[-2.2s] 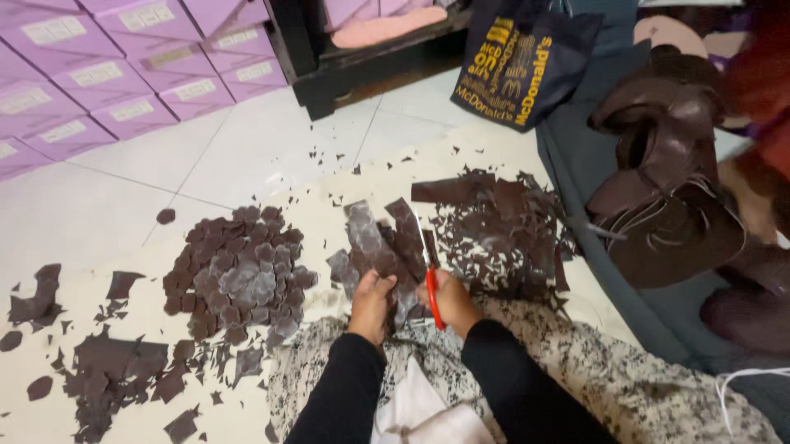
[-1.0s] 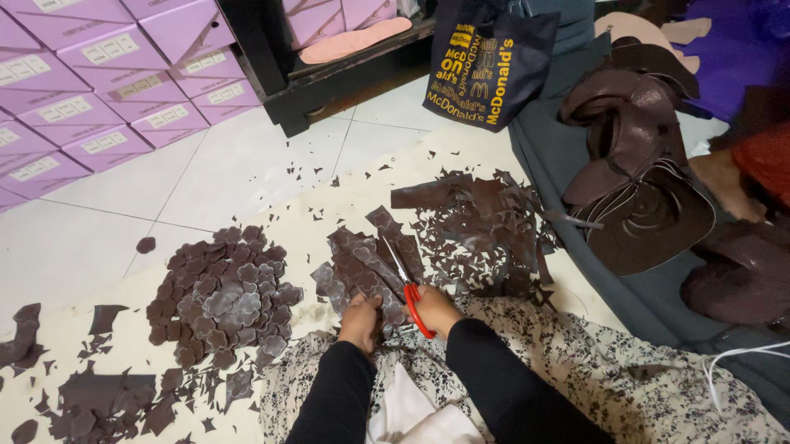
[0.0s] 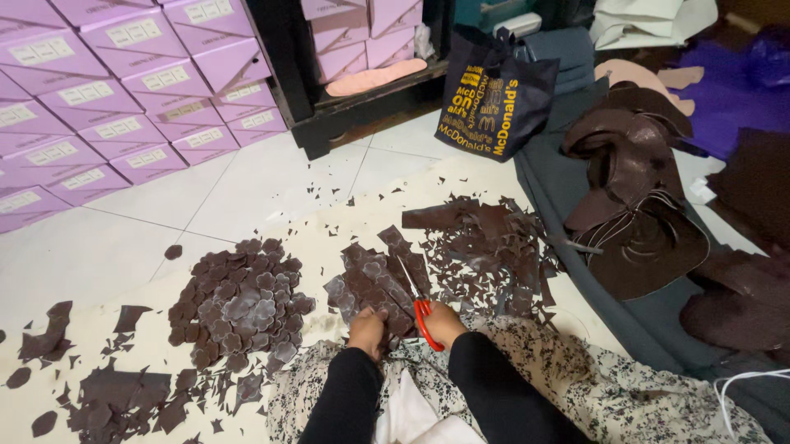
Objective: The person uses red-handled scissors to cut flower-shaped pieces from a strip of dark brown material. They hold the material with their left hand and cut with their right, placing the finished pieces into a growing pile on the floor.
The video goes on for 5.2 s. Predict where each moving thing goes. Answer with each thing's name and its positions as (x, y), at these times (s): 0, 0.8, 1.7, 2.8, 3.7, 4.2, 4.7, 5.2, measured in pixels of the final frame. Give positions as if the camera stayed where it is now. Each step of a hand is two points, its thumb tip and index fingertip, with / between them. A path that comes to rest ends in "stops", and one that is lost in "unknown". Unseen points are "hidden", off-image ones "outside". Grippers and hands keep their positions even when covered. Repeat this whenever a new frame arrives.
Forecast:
red-handled scissors: (418, 302) (425, 294) (405, 228) (424, 213) (450, 225) (455, 242) (415, 254) (421, 278)
dark brown strip with flower outlines: (370, 286) (362, 279) (354, 222) (372, 202) (378, 204) (384, 222) (350, 228) (347, 230)
left hand: (393, 297)/(390, 303) (378, 277)/(374, 288) (355, 220)/(356, 211) (370, 223)/(365, 187) (377, 233)/(370, 197) (373, 234)/(378, 220) (358, 239)/(352, 220) (361, 238)/(351, 222)
right hand: (411, 310)/(408, 308) (415, 295)/(426, 291) (397, 235)/(410, 238) (411, 233)/(414, 223) (404, 248)/(420, 240) (422, 267)/(429, 258) (408, 295)/(408, 264) (413, 308)/(401, 281)

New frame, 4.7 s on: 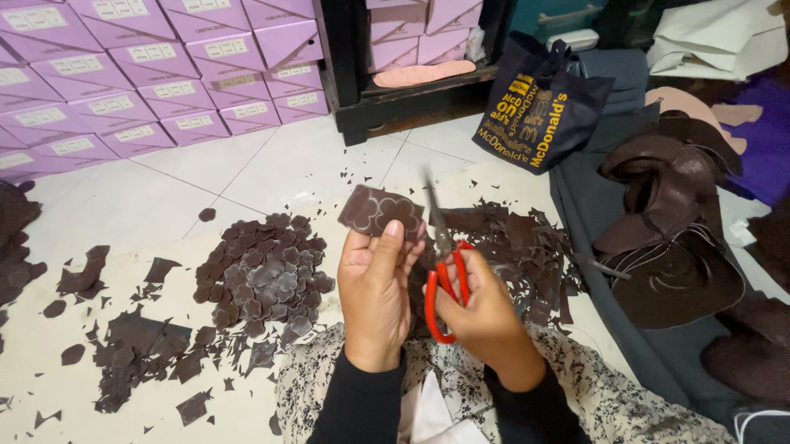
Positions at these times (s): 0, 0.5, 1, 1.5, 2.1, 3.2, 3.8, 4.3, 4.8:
red-handled scissors: (444, 250) (446, 274) (447, 277) (445, 277) (445, 280) (449, 293) (450, 292) (452, 290) (452, 275)
dark brown strip with flower outlines: (389, 215) (385, 217) (391, 211) (390, 215) (389, 215) (386, 220) (387, 221) (393, 222) (402, 227)
left hand: (395, 226)/(391, 208) (398, 226)/(390, 209) (407, 225)/(402, 212) (411, 227)/(402, 208) (406, 230)/(400, 212) (405, 244)/(402, 229) (407, 243)/(404, 233) (414, 242)/(412, 227) (424, 235)/(418, 223)
right hand: (432, 288)/(435, 259) (434, 302)/(425, 274) (436, 291)/(428, 291) (429, 287)/(429, 298) (432, 287)/(435, 303) (432, 306)/(442, 310) (436, 303)/(444, 309) (441, 303)/(444, 307) (442, 286)/(436, 296)

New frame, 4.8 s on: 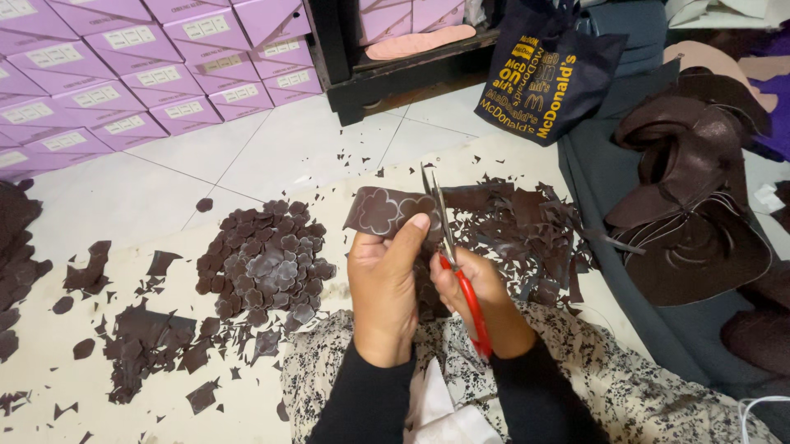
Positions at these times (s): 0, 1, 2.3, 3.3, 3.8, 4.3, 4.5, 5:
red-handled scissors: (452, 259) (442, 262) (432, 272) (436, 266) (434, 272) stops
dark brown strip with flower outlines: (395, 212) (384, 210) (375, 204) (393, 189) (389, 198) (389, 196) (386, 199) (384, 202)
left hand: (419, 220)/(412, 207) (399, 213)/(392, 201) (391, 224)/(380, 188) (398, 218)/(404, 218) (388, 221)/(394, 224) (390, 219)/(395, 228) (389, 220)/(392, 230) (385, 224)/(388, 230)
right hand: (441, 272)/(437, 281) (430, 272)/(424, 286) (418, 286)/(419, 295) (421, 276)/(421, 288) (422, 284)/(419, 294) (422, 281)/(421, 296) (419, 285)/(423, 294) (421, 279)/(426, 299)

